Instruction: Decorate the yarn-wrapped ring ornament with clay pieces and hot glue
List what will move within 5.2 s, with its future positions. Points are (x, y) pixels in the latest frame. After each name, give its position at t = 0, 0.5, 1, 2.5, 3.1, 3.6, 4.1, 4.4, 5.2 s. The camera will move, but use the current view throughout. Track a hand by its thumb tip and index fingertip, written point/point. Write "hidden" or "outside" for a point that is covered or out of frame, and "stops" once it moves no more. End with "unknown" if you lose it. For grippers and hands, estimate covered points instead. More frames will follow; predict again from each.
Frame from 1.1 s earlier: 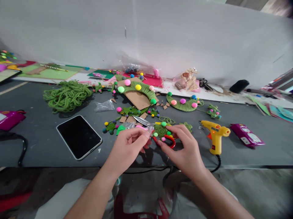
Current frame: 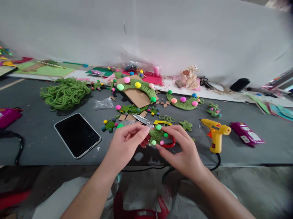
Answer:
green yarn star with clay balls: (157, 135) (157, 135) (157, 134) (152, 130) (156, 133) (156, 133) (155, 130) (156, 131) (158, 133)
left hand: (149, 128)/(150, 134) (150, 129)/(150, 132) (149, 126)/(150, 132) (146, 126)/(145, 127) (151, 129)/(150, 128) (152, 129)/(150, 129) (149, 127)/(147, 128) (151, 127)/(150, 129) (153, 129)/(152, 130)
right hand: (159, 144)/(159, 129) (158, 145)/(159, 131) (158, 145)/(160, 128) (187, 120)/(182, 123) (163, 139)/(163, 142) (168, 132)/(166, 139) (184, 122)/(185, 141) (171, 130)/(164, 131) (159, 144)/(162, 124)

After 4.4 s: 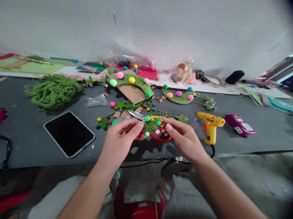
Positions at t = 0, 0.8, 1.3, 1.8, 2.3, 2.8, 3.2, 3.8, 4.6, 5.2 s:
green yarn star with clay balls: (151, 127) (153, 128) (153, 128) (153, 130) (149, 129) (152, 133) (151, 131) (155, 132) stops
left hand: (145, 123)/(144, 125) (147, 124)/(146, 126) (146, 124)/(145, 126) (146, 126)/(147, 127) (145, 124)/(145, 122) (148, 126)/(148, 126) (147, 126)/(146, 125) (153, 128)/(150, 126) (150, 129)/(150, 126) (150, 132)/(151, 128)
right hand: (166, 125)/(159, 126) (154, 139)/(156, 119) (154, 140)/(157, 121) (154, 142)/(158, 124) (169, 129)/(164, 127) (163, 137)/(165, 136) (165, 136)/(163, 136) (159, 138)/(161, 125) (158, 137)/(159, 127) (159, 132)/(167, 136)

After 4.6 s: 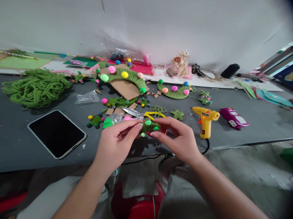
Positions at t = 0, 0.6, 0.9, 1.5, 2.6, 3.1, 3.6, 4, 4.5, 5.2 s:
green yarn star with clay balls: (149, 128) (149, 129) (150, 130) (145, 124) (153, 123) (159, 116) (154, 120) stops
left hand: (143, 125)/(143, 123) (143, 129)/(144, 124) (144, 130)/(146, 128) (141, 122)/(140, 121) (150, 121)/(149, 123) (120, 112)/(123, 109) (133, 131)/(136, 118) (130, 117)/(130, 117) (139, 127)/(142, 129) (138, 121)/(140, 123)
right hand: (151, 134)/(153, 123) (153, 129)/(162, 132) (156, 128)/(159, 134) (149, 135)/(155, 134) (154, 130)/(157, 130) (162, 121)/(164, 123) (160, 127)/(164, 125) (159, 127)/(161, 128) (150, 144)/(155, 150) (199, 114)/(220, 107)

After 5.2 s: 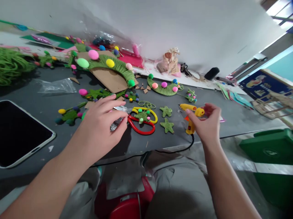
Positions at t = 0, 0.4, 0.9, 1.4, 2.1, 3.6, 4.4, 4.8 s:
yellow hot glue gun: (193, 113) (200, 110) (177, 111) (154, 110) (150, 111) (168, 129) (155, 116) (154, 114)
left hand: (125, 117)/(127, 119) (134, 123)/(140, 122) (171, 144)/(179, 125) (158, 129)/(157, 122) (156, 128)/(153, 122) (180, 144)/(175, 144) (186, 129)/(191, 152) (187, 128)/(190, 157)
right hand: (187, 111)/(204, 105) (188, 110)/(200, 104) (168, 116)/(176, 106) (150, 127)/(158, 106) (152, 127)/(166, 114) (168, 128)/(175, 129) (152, 103)/(161, 109) (154, 102)/(162, 109)

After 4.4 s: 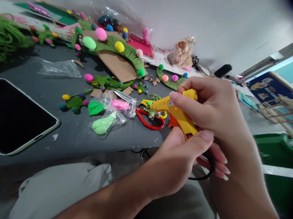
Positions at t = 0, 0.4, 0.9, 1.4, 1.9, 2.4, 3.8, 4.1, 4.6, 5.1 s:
yellow hot glue gun: (178, 110) (174, 107) (172, 106) (171, 106) (168, 106) (164, 106) (216, 102) (203, 107) (199, 108) (199, 108)
left hand: (216, 128)/(219, 154) (218, 127)/(221, 160) (215, 126)/(217, 155) (216, 123)/(216, 154) (214, 122)/(217, 154) (212, 119)/(216, 155) (175, 162)/(171, 158) unknown
right hand: (172, 96)/(182, 103) (172, 95)/(184, 103) (172, 94)/(184, 102) (171, 93)/(181, 102) (169, 91)/(181, 101) (166, 90)/(176, 102) (214, 105)/(228, 92) (202, 105)/(212, 96) (197, 103)/(219, 88) (141, 119)/(135, 115)

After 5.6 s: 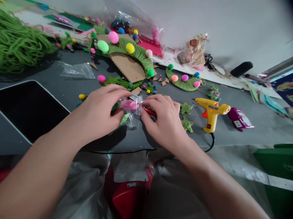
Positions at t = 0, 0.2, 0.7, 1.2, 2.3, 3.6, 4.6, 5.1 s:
bag of pink clay: (130, 105) (131, 105) (132, 99) (141, 100) (124, 92) stops
small green clay ball: (143, 114) (143, 114) (143, 114) (143, 114) (143, 114) (168, 120) (177, 125) (174, 126)
left hand: (123, 106)/(132, 95) (129, 110)/(134, 100) (134, 99)/(135, 97) (141, 100)/(149, 100) (140, 106)/(147, 106) (169, 119)/(170, 125) (180, 124)/(187, 123) (167, 109)/(190, 120)
right hand: (144, 109)/(142, 110) (144, 105)/(142, 110) (149, 106)/(141, 105) (146, 107)/(146, 100) (168, 105)/(165, 103) (167, 129)/(167, 114) (178, 129)/(177, 114) (173, 131)/(177, 111)

